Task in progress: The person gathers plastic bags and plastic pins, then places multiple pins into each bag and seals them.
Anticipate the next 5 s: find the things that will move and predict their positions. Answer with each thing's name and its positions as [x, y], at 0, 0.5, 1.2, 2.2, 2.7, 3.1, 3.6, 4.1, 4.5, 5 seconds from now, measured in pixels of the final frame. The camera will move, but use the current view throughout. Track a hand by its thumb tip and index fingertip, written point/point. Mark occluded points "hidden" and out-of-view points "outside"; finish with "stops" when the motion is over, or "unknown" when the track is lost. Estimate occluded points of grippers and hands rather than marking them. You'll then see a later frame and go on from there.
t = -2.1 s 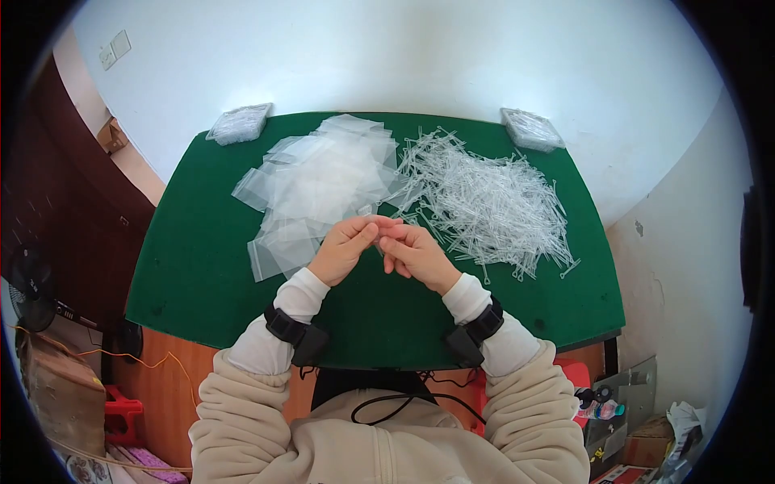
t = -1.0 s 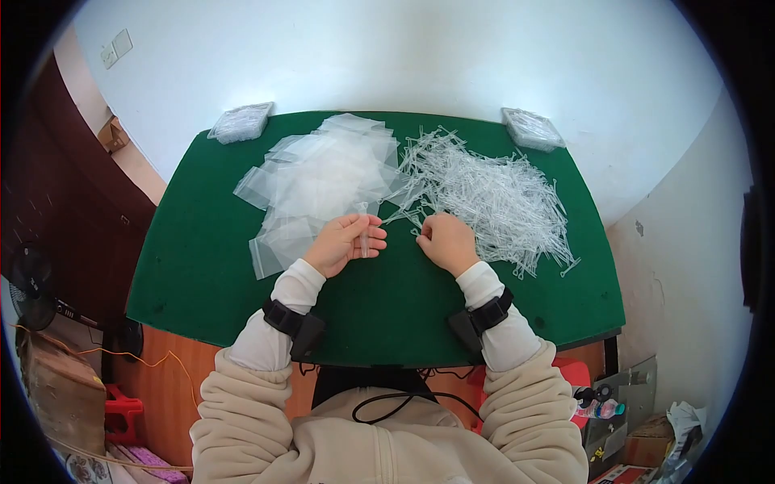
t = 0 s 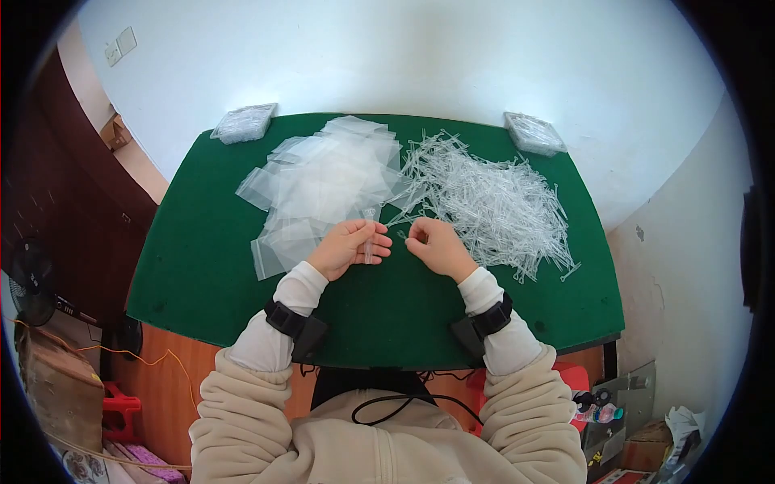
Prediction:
bundle of clear plastic pins: [369, 241] [374, 245] [388, 257] [388, 257] [384, 249] [376, 237] [373, 238] [389, 251] stops
few clear plastic pins: [413, 240] [408, 252] [396, 255] hidden hidden hidden hidden hidden hidden hidden
few clear plastic pins: hidden hidden hidden hidden hidden [423, 232] [409, 247] [396, 250] hidden hidden
left hand: [373, 223]/[385, 232] [380, 233]/[390, 243] [395, 245]/[407, 254] [393, 243]/[404, 255] [388, 237]/[399, 244] [378, 226]/[390, 232] [374, 223]/[385, 232] [392, 238]/[403, 251] [391, 240]/[405, 248] [393, 251]/[405, 250]
right hand: [412, 240]/[417, 239] [402, 236]/[399, 220] [402, 233]/[403, 222] [402, 236]/[401, 227] [423, 225]/[429, 220] [425, 233]/[431, 233] [404, 229]/[405, 220] [406, 226]/[405, 218] [402, 232]/[404, 226] [399, 239]/[400, 235]

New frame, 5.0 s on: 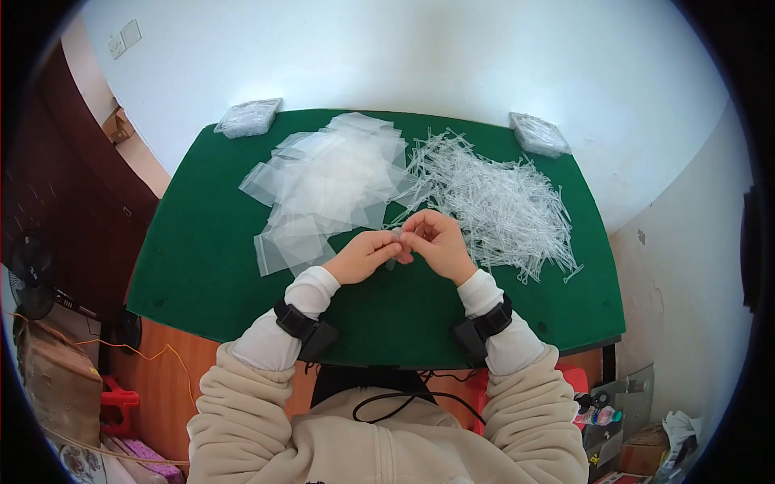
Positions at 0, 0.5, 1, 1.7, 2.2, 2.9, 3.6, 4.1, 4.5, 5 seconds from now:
bundle of clear plastic pins: [395, 248] [395, 247] [366, 223] [357, 218] [352, 214] [388, 255] [397, 248] [394, 241] [390, 233] [385, 233]
clear plastic pin: hidden hidden hidden [435, 233] [436, 207] [395, 247] hidden hidden hidden hidden
left hand: [398, 249]/[410, 248] [397, 254]/[405, 260] [364, 205]/[376, 211] [357, 204]/[369, 210] [354, 209]/[360, 215] [395, 244]/[402, 255] [404, 251]/[414, 253] [399, 249]/[397, 247] [398, 241]/[400, 242] [389, 234]/[397, 235]
right hand: [405, 237]/[406, 233] [405, 240]/[406, 235] [431, 220]/[436, 220] [440, 237]/[444, 238] [451, 204]/[447, 204] [413, 235]/[409, 228] [412, 233]/[407, 225] [400, 244]/[402, 238] [418, 227]/[424, 222] [429, 236]/[434, 236]

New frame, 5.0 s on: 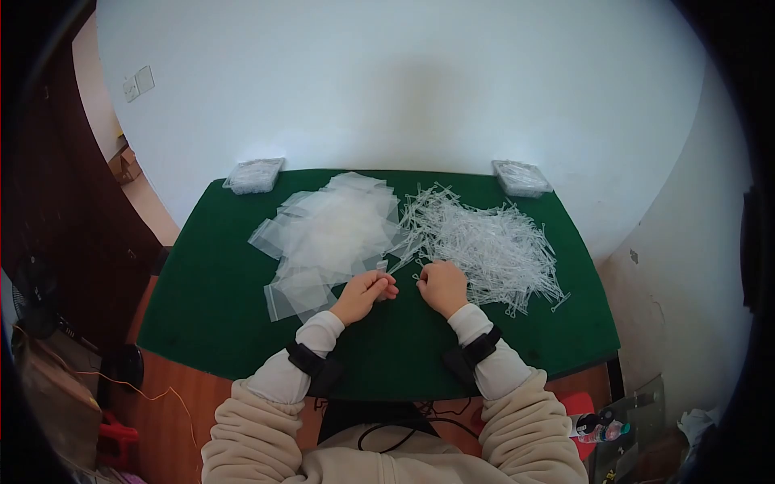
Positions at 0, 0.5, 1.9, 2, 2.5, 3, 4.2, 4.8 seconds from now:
bundle of clear plastic pins: [381, 281] [373, 277] [373, 281] [374, 281] [389, 291] [391, 298] [392, 287] [392, 286]
few clear plastic pins: [421, 278] [423, 277] [398, 275] [398, 275] [397, 286] hidden hidden hidden
left hand: [385, 281]/[392, 283] [374, 270]/[383, 272] [377, 272]/[386, 273] [378, 273]/[387, 275] [393, 289]/[403, 295] [394, 294]/[405, 300] [394, 296]/[390, 296] [393, 296]/[389, 297]
right hand: [421, 282]/[426, 281] [423, 282]/[428, 282] [406, 271]/[404, 264] [407, 271]/[403, 265] [406, 274]/[401, 270] [404, 277]/[398, 268] [393, 292]/[394, 286] [392, 292]/[395, 285]

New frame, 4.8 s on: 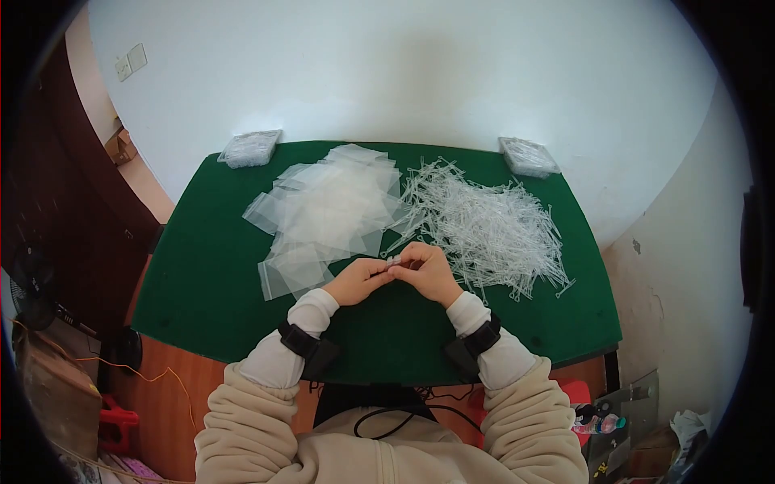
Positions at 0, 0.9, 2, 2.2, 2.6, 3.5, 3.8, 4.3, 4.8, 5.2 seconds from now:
bundle of clear plastic pins: [392, 265] [306, 219] [351, 244] [353, 243] [365, 247] [381, 272] [384, 294] [391, 298] [394, 296] [392, 282]
clear zip bag: hidden [372, 238] [386, 273] [383, 263] [382, 260] [386, 315] [382, 326] [388, 323] [392, 316] [392, 289]
left hand: [393, 275]/[389, 276] [301, 207]/[313, 205] [344, 225]/[356, 227] [344, 226]/[356, 227] [353, 232]/[366, 229] [383, 266]/[391, 273] [391, 290]/[395, 298] [393, 287]/[392, 285] [383, 302]/[380, 292] [386, 274]/[381, 268]
right hand: [393, 271]/[396, 264] [367, 270]/[374, 238] [374, 290]/[373, 243] [374, 280]/[381, 235] [375, 273]/[387, 231] [385, 260]/[395, 236] [386, 266]/[382, 261] [392, 266]/[389, 263] [390, 271]/[389, 269] [404, 239]/[398, 237]

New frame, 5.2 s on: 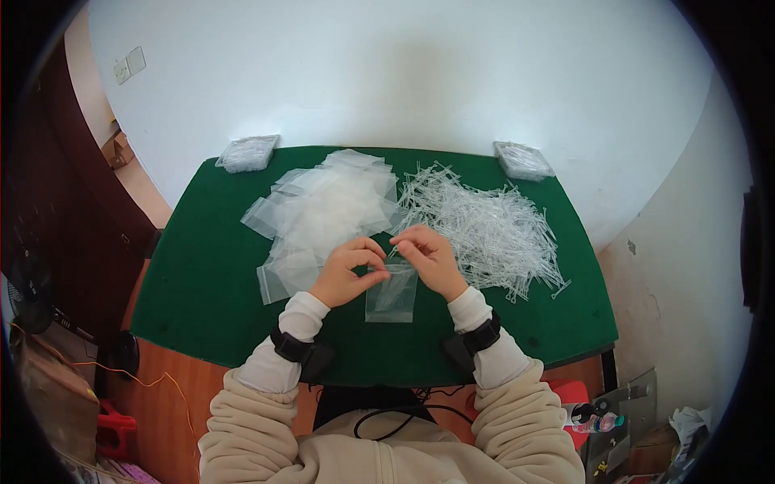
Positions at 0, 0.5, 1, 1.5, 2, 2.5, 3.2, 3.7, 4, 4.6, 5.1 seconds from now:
bundle of clear plastic pins: [391, 284] [384, 264] [378, 266] [375, 270] [389, 258] [371, 255] [377, 288] [385, 291] [384, 292] [392, 292] [394, 294]
clear zip bag: [391, 292] [383, 266] [378, 266] [375, 270] [389, 257] [371, 255] [377, 286] [384, 289] [383, 289] [392, 290] [393, 291]
left hand: [385, 277]/[379, 271] [372, 252]/[366, 249] [366, 246]/[360, 238] [363, 241]/[359, 247] [361, 235]/[362, 250] [365, 246]/[362, 222] [373, 265]/[368, 265] [375, 258]/[368, 269] [380, 260]/[375, 269] [380, 262]/[377, 264] [376, 266]/[373, 265]
right hand: [402, 242]/[396, 241] [405, 237]/[394, 245] [390, 255]/[390, 262] [383, 264]/[384, 268] [416, 234]/[416, 240] [376, 277]/[382, 235] [378, 292]/[370, 282] [386, 263]/[388, 271] [389, 255]/[389, 263] [393, 256]/[391, 261] [403, 246]/[403, 242]

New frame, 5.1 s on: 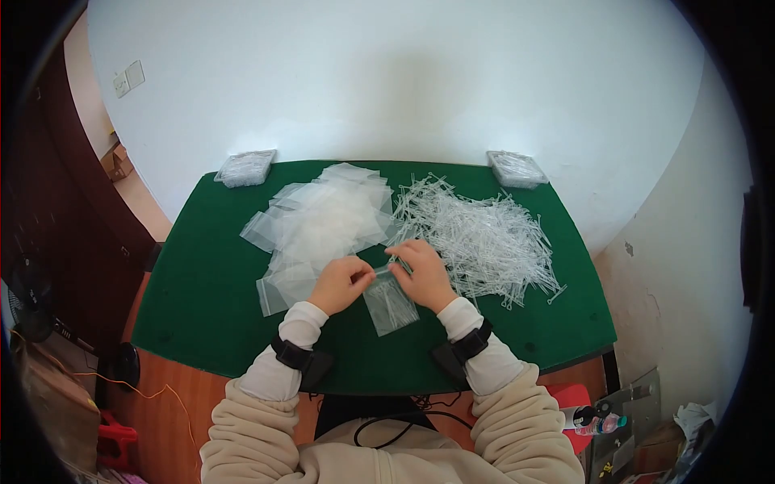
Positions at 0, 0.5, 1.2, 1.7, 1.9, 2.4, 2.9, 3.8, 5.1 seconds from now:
bundle of clear plastic pins: [390, 304] [391, 312] [385, 306] [376, 316] [385, 306] [390, 319] [388, 308] stops
clear zip bag: [389, 301] [391, 308] [385, 303] [374, 314] [385, 304] [390, 315] [388, 305] stops
right hand: [398, 257]/[398, 253] [386, 280]/[387, 277] [398, 272]/[399, 271] [386, 282]/[388, 280] [396, 273]/[398, 274] [383, 289]/[385, 286] [400, 273]/[401, 273] stops

